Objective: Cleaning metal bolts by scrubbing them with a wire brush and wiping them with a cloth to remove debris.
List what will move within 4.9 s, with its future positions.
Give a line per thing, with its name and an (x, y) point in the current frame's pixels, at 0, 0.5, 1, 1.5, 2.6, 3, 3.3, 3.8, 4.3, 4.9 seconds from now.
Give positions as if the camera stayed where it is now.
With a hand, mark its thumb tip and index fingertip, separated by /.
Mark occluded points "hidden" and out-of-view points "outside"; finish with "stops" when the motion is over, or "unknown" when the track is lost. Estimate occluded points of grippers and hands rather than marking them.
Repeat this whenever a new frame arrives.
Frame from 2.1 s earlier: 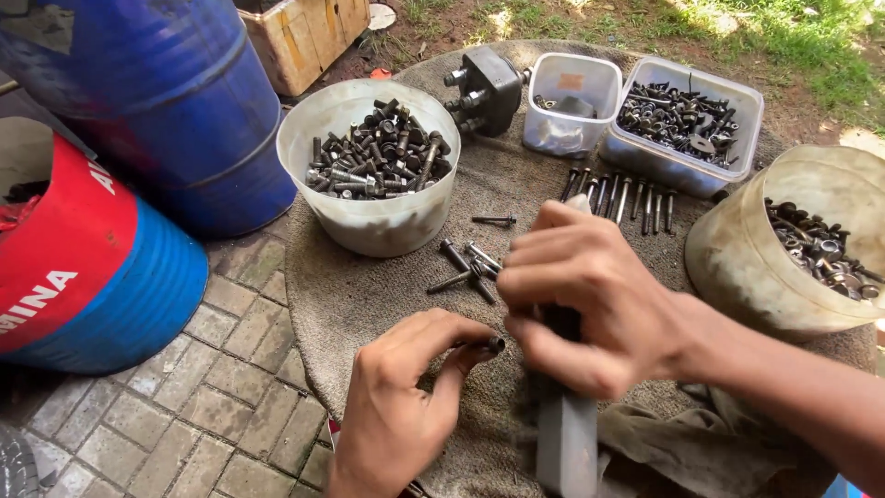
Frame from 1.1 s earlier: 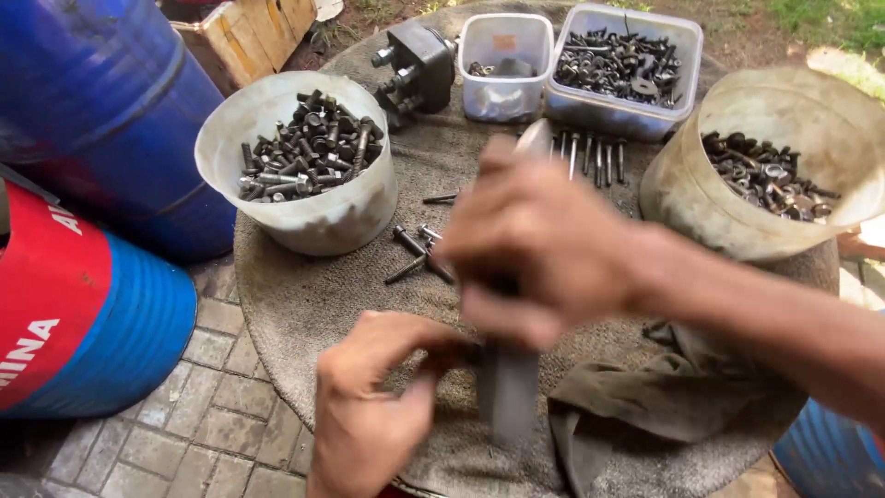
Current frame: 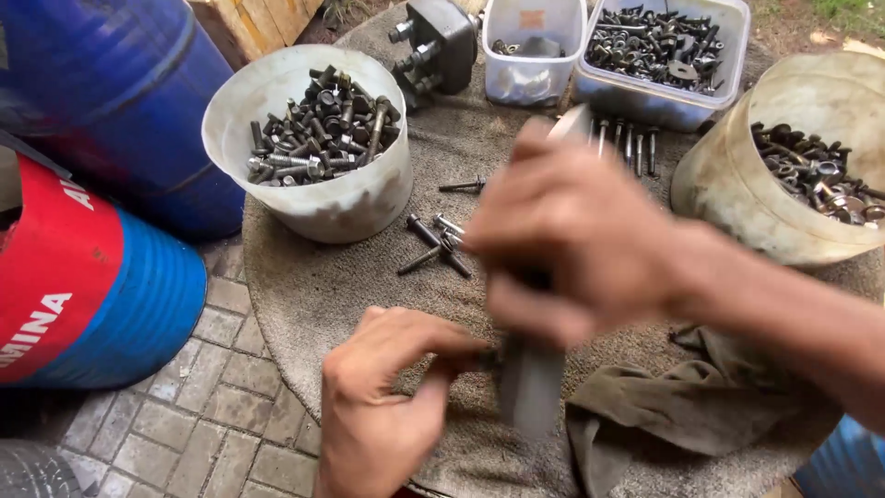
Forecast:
wire brush with dark handle: (539, 297) (541, 381) (562, 388) (562, 327) (568, 332) (543, 351) (542, 292) (550, 376) (560, 397) (550, 363)
left hand: (460, 347)/(480, 352) (468, 351)/(477, 358) (454, 359)/(494, 363) (454, 352)/(483, 365) (454, 361)/(483, 367) (450, 356)/(463, 371) (453, 355)/(483, 359) (454, 358)/(473, 366) (474, 359)/(492, 364) (456, 354)/(471, 366)
right hand: (500, 304)/(538, 299) (491, 333)/(533, 326) (517, 351)/(559, 334) (505, 300)/(557, 295) (513, 295)/(555, 293) (493, 322)/(529, 325) (495, 286)/(545, 297) (499, 348)/(550, 342) (517, 349)/(561, 334) (498, 330)/(544, 327)

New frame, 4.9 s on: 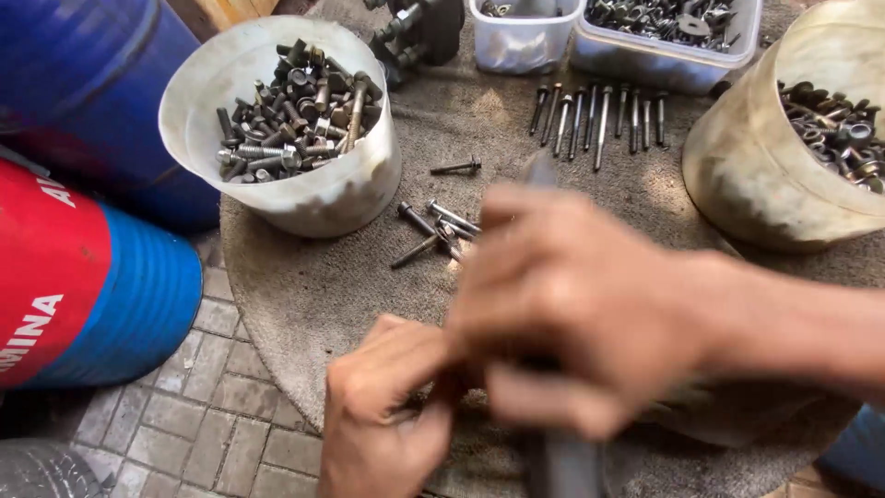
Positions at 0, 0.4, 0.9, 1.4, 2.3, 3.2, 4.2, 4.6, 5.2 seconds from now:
wire brush with dark handle: (553, 380) (565, 243) (555, 280) (553, 395) (551, 279) (566, 227) (598, 168) (590, 340) (707, 142)
dark flange bolt: hidden (488, 371) (482, 369) (484, 367) (487, 363) (479, 353) (491, 265) (518, 217) (560, 141)
left hand: (451, 360)/(467, 373) (441, 363)/(486, 362) (448, 362)/(488, 360) (466, 367)/(459, 389) (451, 362)/(482, 365) (445, 355)/(489, 340) (467, 255)/(491, 253) (470, 244)/(491, 259) (546, 125)/(567, 119)
right hand: (494, 345)/(546, 338) (505, 260)/(551, 262) (507, 295)/(547, 291) (488, 378)/(533, 367) (499, 282)/(549, 284) (508, 222)/(561, 232) (541, 81)/(638, 117) (540, 237)/(601, 275) (609, 137)/(697, 173)

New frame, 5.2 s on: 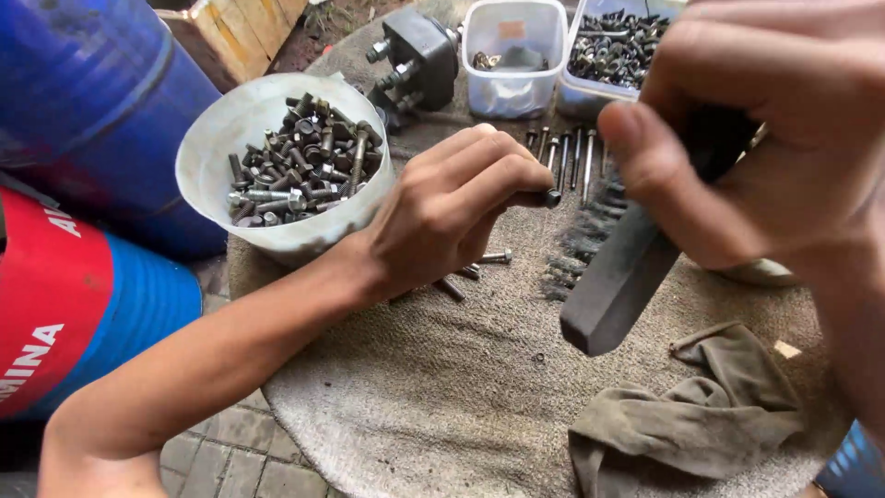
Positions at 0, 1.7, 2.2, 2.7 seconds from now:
wire brush with dark handle: (657, 214) hidden (649, 353) hidden
dark flange bolt: (541, 198) (541, 229) (532, 211) (523, 193)
left hand: (528, 184)/(546, 178) (540, 217)/(545, 222) (532, 221)/(551, 236) (511, 185)/(525, 190)

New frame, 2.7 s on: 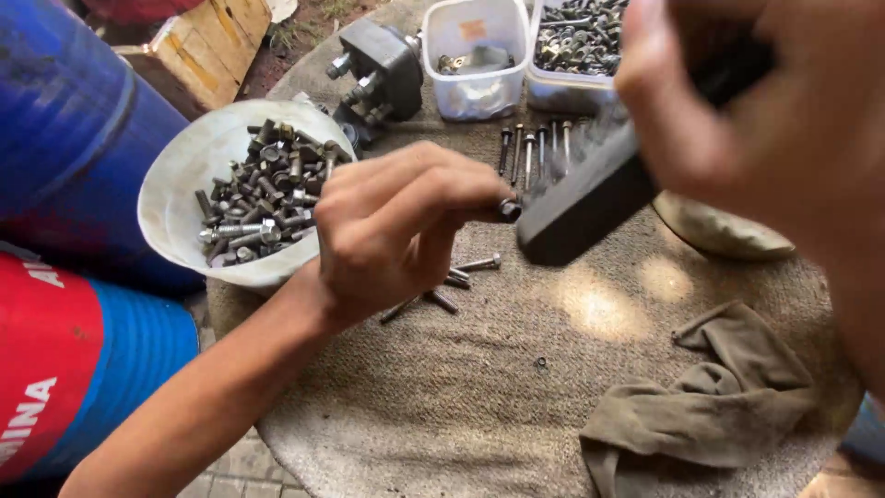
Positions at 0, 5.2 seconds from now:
dark flange bolt: (503, 209) (430, 154)
left hand: (488, 203)/(505, 205) (395, 145)/(421, 143)

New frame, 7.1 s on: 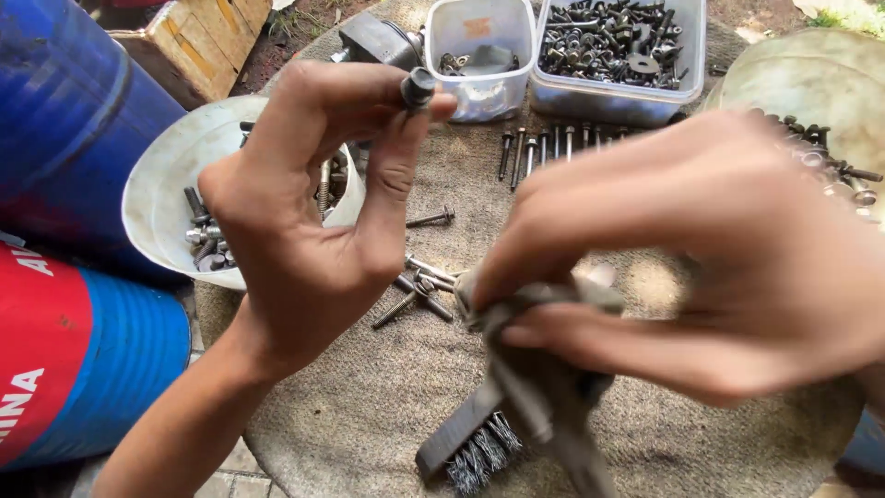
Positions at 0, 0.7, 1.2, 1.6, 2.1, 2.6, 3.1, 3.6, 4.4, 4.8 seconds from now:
dark flange bolt: (416, 89) (480, 141) (484, 163) (485, 168) (486, 168) (483, 164) (486, 168) (490, 172) stops
olive-grey cloth rag: (546, 367) (508, 407) (497, 405) stops
left hand: (418, 110)/(415, 104) (488, 152)/(466, 134) (483, 192)/(473, 146) (480, 195)/(468, 163) (486, 193)/(474, 159) (488, 188)/(473, 150) (464, 145)/(464, 145) (463, 139)/(469, 150) (457, 143)/(480, 141) (482, 135)/(483, 139)
right hand: (476, 310)/(478, 284) (484, 450)/(507, 351) (479, 453)/(504, 355) (472, 454)/(501, 356) (474, 457)/(500, 357) (470, 459)/(500, 360) (469, 457)/(501, 359) stops

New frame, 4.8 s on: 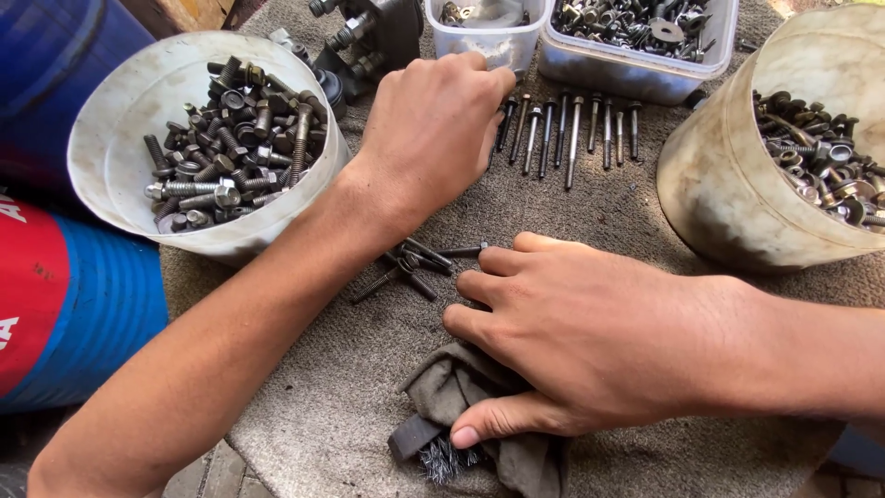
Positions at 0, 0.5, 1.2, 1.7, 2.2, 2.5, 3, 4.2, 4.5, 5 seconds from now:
wire brush with dark handle: (426, 444) (426, 444) (426, 444) (426, 444) (426, 444) (426, 444) (426, 444) (426, 444) (446, 468) outside
dark flange bolt: (492, 147) (490, 142) (493, 130) (489, 128) (475, 150) (475, 150) (475, 150) (475, 150) (475, 150) hidden
olive-grey cloth rag: (476, 396) (474, 396) (474, 395) (473, 392) (468, 395) (472, 413) (499, 454) hidden hidden hidden
slim steel bolt: hidden hidden hidden hidden hidden hidden hidden (507, 90) (512, 89) (508, 118)
left hand: (484, 100)/(485, 105) (455, 108)/(480, 106) (500, 163)/(475, 107) (486, 166)/(475, 110) (431, 145)/(453, 130) (423, 165)/(439, 184) (506, 178)/(483, 161) (504, 11)/(428, 53) (526, 24)/(477, 16) (543, 64)/(504, 45)
right hand: (448, 449)/(493, 344) (450, 451)/(495, 345) (451, 448)/(496, 344) (449, 447)/(495, 345) (447, 451)/(494, 349) (468, 494)/(476, 366) (445, 432)/(503, 401) (571, 456)/(528, 331) (550, 455)/(485, 391) outside/(439, 425)

